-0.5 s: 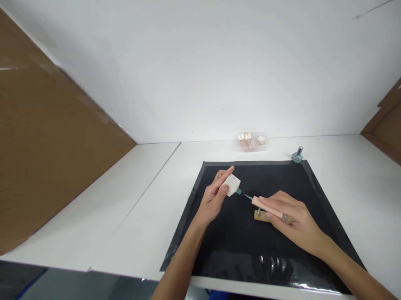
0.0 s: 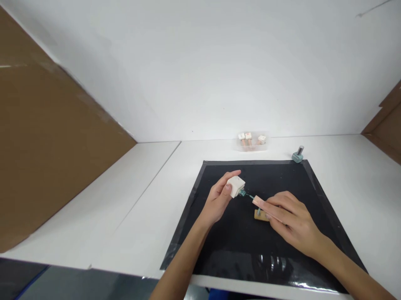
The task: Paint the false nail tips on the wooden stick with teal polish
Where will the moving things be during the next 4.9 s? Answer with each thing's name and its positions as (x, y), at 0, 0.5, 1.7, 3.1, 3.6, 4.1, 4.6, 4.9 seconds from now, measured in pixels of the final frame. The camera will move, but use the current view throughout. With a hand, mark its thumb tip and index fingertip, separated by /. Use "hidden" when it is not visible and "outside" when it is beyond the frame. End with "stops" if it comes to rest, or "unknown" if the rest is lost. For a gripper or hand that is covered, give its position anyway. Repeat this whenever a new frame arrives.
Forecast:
white square nail polish bottle: (236, 186) (241, 188) (241, 190) (248, 198) stops
polish brush with peach handle: (266, 208) (267, 208) (275, 201) (292, 182) (293, 182) (294, 175) (283, 183) (290, 184)
wooden stick with false nail tips: (262, 215) (262, 215) (262, 215) (262, 215) (262, 215) (274, 207) (271, 206) (262, 222)
left hand: (230, 183)/(240, 173) (235, 186)/(243, 175) (236, 191)/(243, 180) (243, 218)/(240, 209) (256, 224)/(257, 215) (256, 211)/(248, 202) (258, 210)/(253, 199) (250, 201)/(252, 202)
right hand: (270, 210)/(254, 201) (274, 208)/(257, 204) (275, 201)/(266, 199) (294, 183)/(288, 181) (294, 183)/(287, 181) (294, 173)/(291, 173) (286, 183)/(280, 182) (291, 181)/(287, 179)

